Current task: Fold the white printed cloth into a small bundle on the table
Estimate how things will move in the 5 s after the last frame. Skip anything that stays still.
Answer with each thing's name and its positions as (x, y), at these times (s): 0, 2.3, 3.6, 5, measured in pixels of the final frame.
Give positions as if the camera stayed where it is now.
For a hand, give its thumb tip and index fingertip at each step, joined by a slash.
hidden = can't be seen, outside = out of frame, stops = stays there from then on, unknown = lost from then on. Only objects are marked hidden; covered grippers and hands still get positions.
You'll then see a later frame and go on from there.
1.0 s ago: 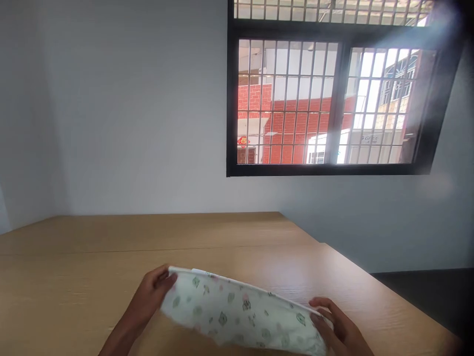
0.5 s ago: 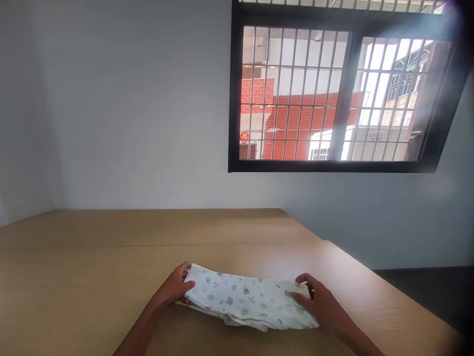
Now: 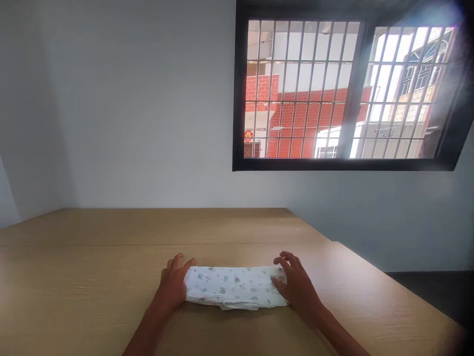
white printed cloth: (236, 287) (231, 307) (226, 286) (222, 290)
left hand: (179, 286)/(195, 260) (216, 286)/(222, 281) (237, 306)/(233, 279) (212, 334)/(220, 291)
right hand: (281, 279)/(277, 268) (239, 296)/(233, 281) (206, 323)/(199, 286) (233, 319)/(224, 281)

